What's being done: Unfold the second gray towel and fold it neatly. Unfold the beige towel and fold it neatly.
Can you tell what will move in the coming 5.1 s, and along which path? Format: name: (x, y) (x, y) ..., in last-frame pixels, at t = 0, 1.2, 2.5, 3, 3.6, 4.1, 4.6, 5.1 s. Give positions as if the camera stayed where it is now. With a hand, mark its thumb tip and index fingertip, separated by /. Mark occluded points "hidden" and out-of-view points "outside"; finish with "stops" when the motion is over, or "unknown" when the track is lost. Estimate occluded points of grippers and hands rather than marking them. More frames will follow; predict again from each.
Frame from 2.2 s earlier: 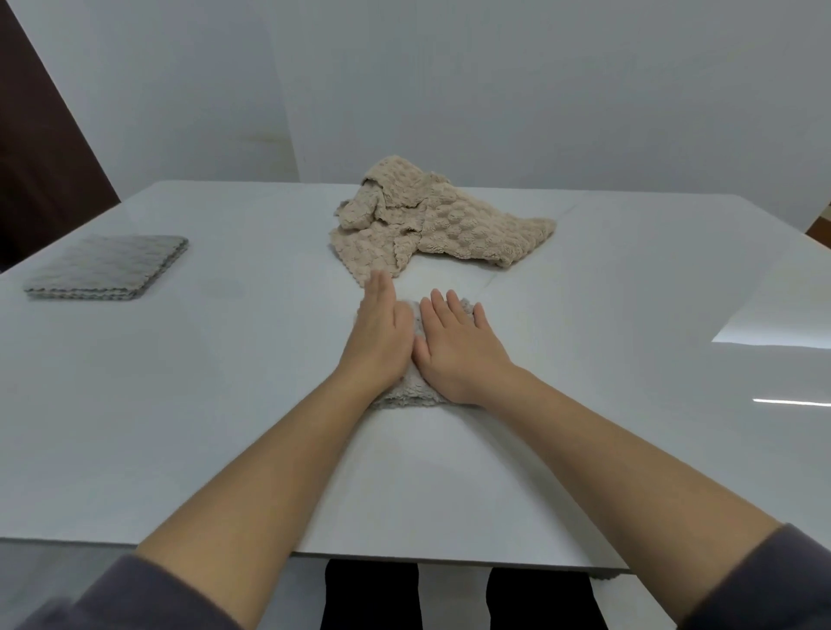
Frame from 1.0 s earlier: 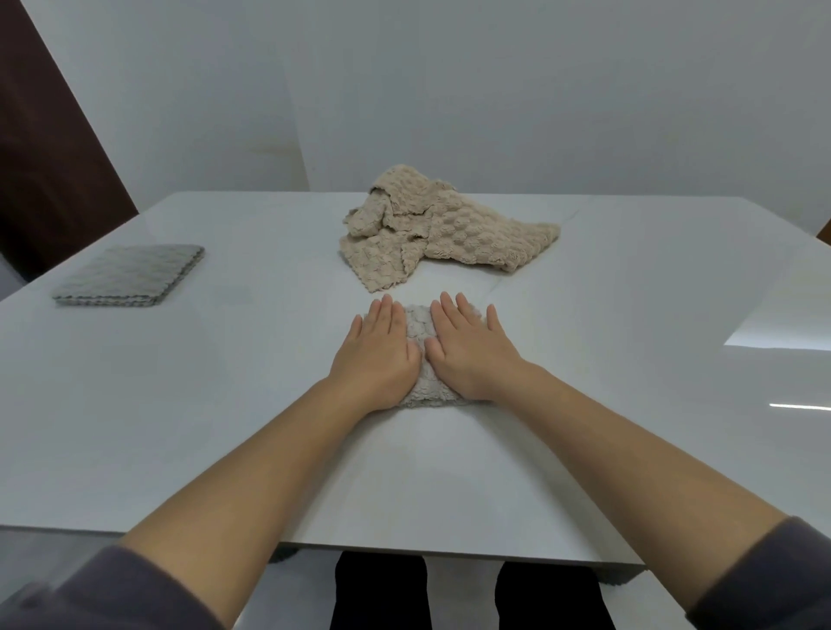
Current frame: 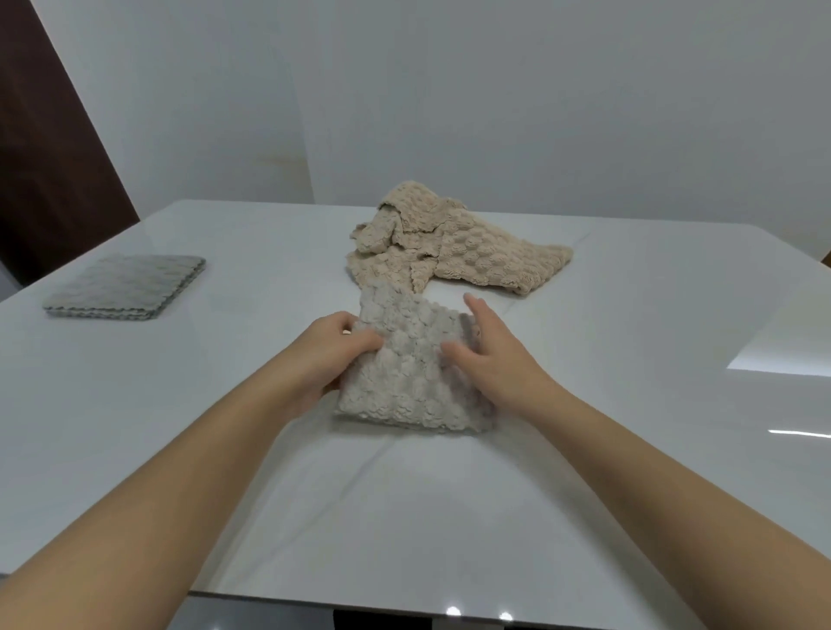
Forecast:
gray textured towel: (417, 361) (300, 265) (311, 215) stops
beige textured towel: (492, 252) (492, 252) (492, 252) (474, 255) (496, 243) (533, 227) (558, 306) (485, 422)
left hand: (382, 339)/(377, 342) (258, 283)/(270, 243) (296, 229)/(295, 197) (417, 220)/(423, 205) (469, 217)/(466, 204) (466, 142)/(463, 159) (350, 192)/(346, 207) (348, 266)/(339, 289)
right hand: (443, 335)/(467, 286) (301, 282)/(294, 250) (327, 221)/(321, 211) (461, 241)/(455, 236) (501, 192)/(483, 204) (575, 136)/(591, 155) (620, 199)/(629, 206) (554, 279)/(568, 282)

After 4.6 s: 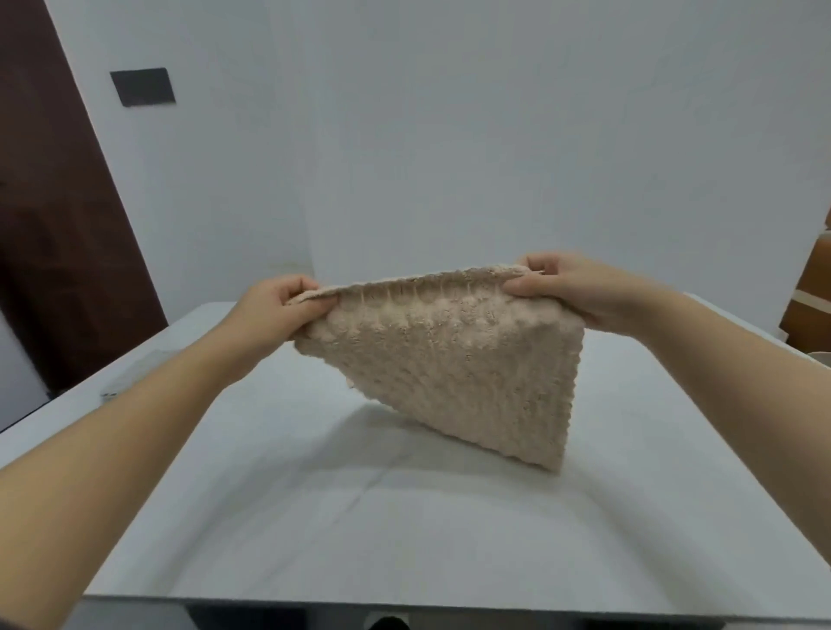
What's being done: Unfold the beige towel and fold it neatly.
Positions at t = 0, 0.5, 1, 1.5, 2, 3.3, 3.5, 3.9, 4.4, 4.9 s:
beige textured towel: (461, 357) (441, 454) (442, 462) (436, 460) (436, 460) (436, 460) (436, 460) (436, 460) (432, 448) (432, 441)
left hand: (335, 297)/(333, 305) (339, 345)/(332, 362) (355, 375)/(359, 350) (412, 404)/(399, 377) (436, 428)/(422, 390) (427, 474)/(421, 426) (415, 493)/(409, 438) (383, 549)/(387, 482) (332, 507)/(349, 498) (337, 415)/(332, 431)
right hand: (499, 291)/(508, 295) (492, 345)/(503, 346) (492, 361)/(490, 341) (446, 406)/(452, 380) (445, 406)/(453, 380) (441, 469)/(437, 427) (456, 481)/(445, 438) (485, 530)/(469, 475) (526, 500)/(503, 475) (519, 409)/(519, 416)

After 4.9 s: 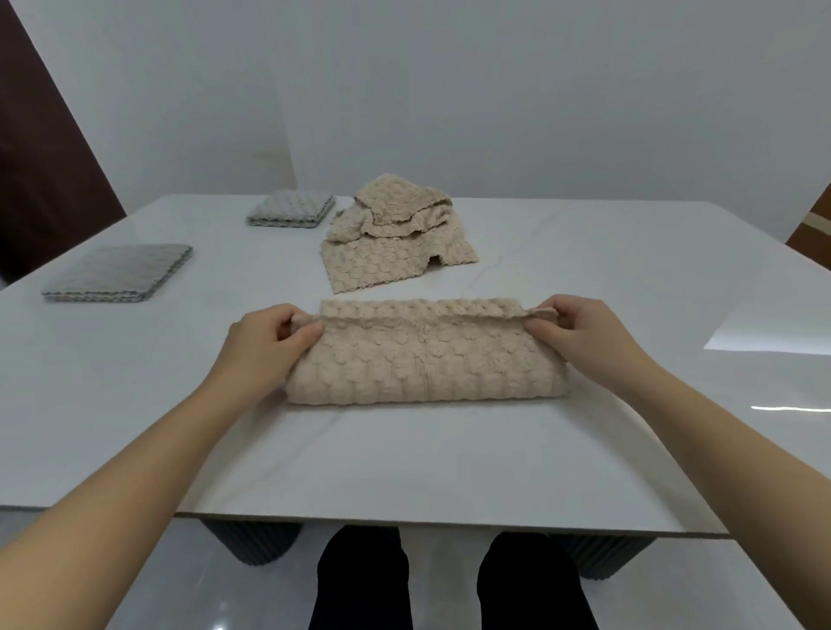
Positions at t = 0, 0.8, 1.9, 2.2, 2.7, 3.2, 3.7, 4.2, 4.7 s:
beige textured towel: (426, 353) (423, 349) (423, 331) (424, 322) (432, 345) (422, 337) stops
left hand: (318, 323)/(313, 341) (342, 308)/(339, 309) (327, 292)/(332, 271) (321, 275)/(324, 277) (320, 288)/(321, 304) (342, 283)/(340, 250) (385, 315)/(370, 287) (367, 315)/(352, 287) (368, 316)/(353, 287)
right hand: (528, 321)/(527, 329) (508, 328)/(506, 320) (513, 293)/(514, 279) (524, 272)/(514, 272) (531, 287)/(529, 300) (510, 274)/(512, 241) (447, 318)/(453, 288) (393, 325)/(395, 293) (468, 314)/(479, 286)

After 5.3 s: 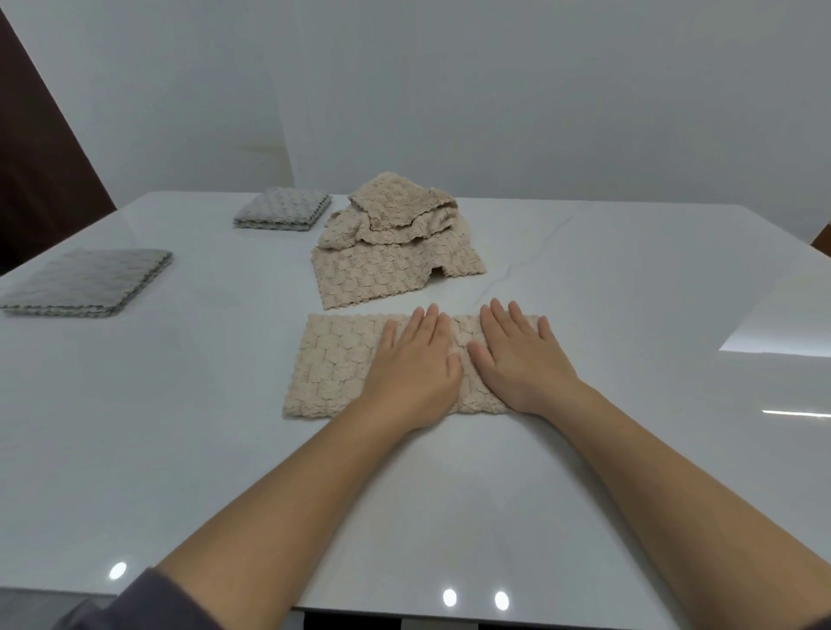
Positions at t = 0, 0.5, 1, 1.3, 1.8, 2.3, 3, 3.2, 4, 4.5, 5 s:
beige textured towel: (428, 365) (428, 365) (428, 365) (428, 365) (428, 365) (428, 365) (428, 365) (428, 365) (428, 365) (418, 363) (379, 362)
left hand: (452, 346)/(441, 306) (351, 345)/(337, 308) (351, 345)/(337, 307) (352, 344)/(337, 307) (394, 333)/(394, 325) (340, 336)/(339, 328) (335, 335)/(336, 326) (336, 335)/(336, 324) (377, 342)/(377, 324) (322, 335)/(289, 329) (295, 332)/(284, 341)
right hand: (474, 340)/(487, 303) (470, 332)/(483, 297) (442, 345)/(453, 308) (479, 342)/(492, 308) (436, 326)/(434, 325) (419, 321)/(426, 321) (470, 326)/(475, 321) (499, 323)/(498, 309) (503, 328)/(501, 316) (434, 347)/(434, 310) (383, 361)/(389, 320)

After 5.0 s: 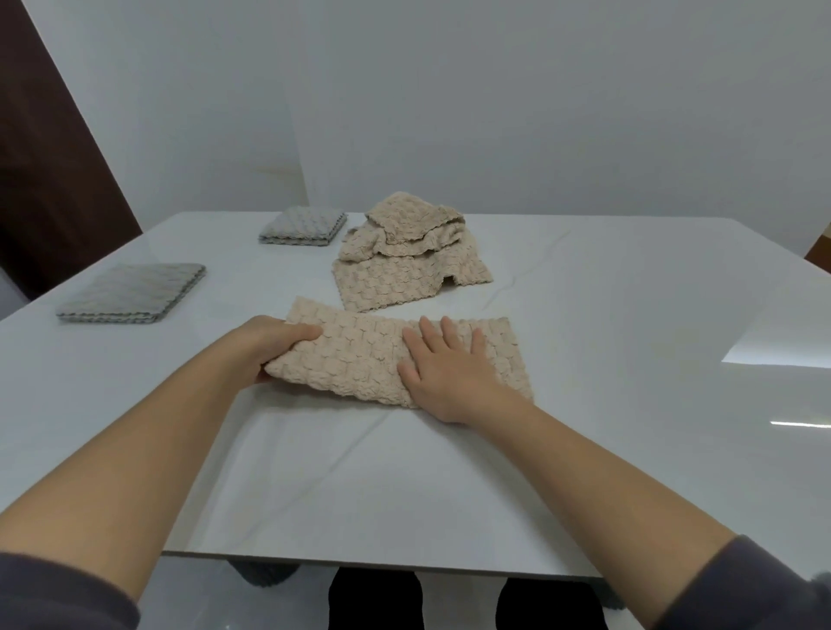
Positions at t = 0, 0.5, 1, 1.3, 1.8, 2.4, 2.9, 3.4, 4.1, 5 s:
beige textured towel: (400, 360) (453, 350) (462, 358) (464, 359) (461, 374) (468, 384) (450, 374) (425, 366) (444, 365) (429, 360)
left hand: (325, 334)/(314, 342) (442, 258)/(442, 296) (443, 331)/(438, 298) (447, 345)/(439, 309) (419, 340)/(420, 330) (434, 365)/(418, 366) (401, 365)/(387, 371) (375, 368)/(354, 378) (446, 347)/(434, 310) (419, 333)/(399, 305)
right hand: (404, 358)/(407, 323) (469, 276)/(440, 304) (480, 319)/(483, 329) (474, 330)/(504, 287) (476, 327)/(518, 288) (447, 346)/(443, 318) (434, 338)/(430, 314) (410, 330)/(397, 307) (469, 335)/(464, 312) (460, 362)/(452, 323)

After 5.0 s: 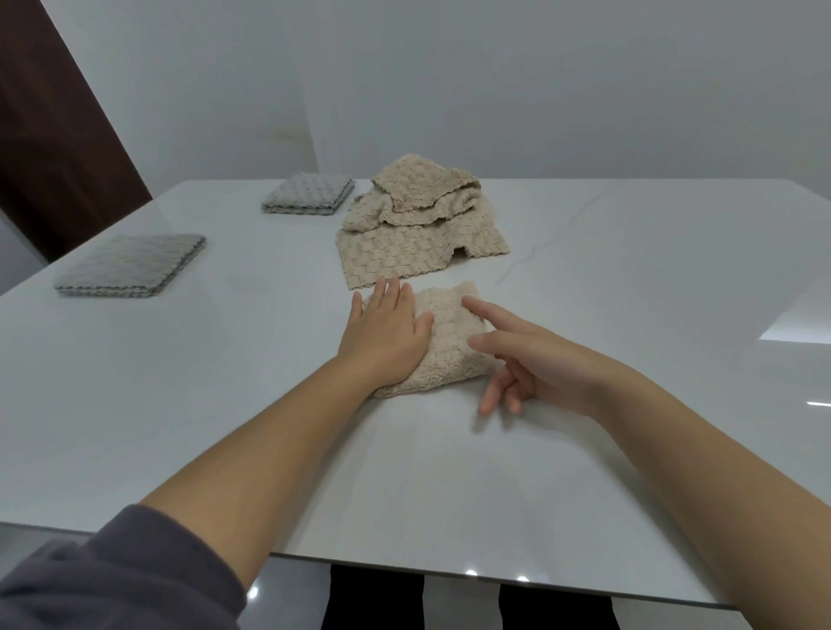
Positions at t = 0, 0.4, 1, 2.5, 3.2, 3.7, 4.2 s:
beige textured towel: (434, 339) (434, 338) (435, 340) (419, 349) stops
left hand: (424, 309)/(404, 279) (424, 310)/(404, 279) (425, 310)/(403, 280) (374, 359)/(357, 273) (408, 328)/(377, 293) (406, 328)/(376, 295) (398, 343)/(372, 303)
right hand: (465, 343)/(459, 299) (486, 341)/(468, 304) (480, 342)/(485, 344) (481, 278)/(492, 300) (427, 321)/(424, 285) (425, 320)/(423, 290) (410, 334)/(397, 297)

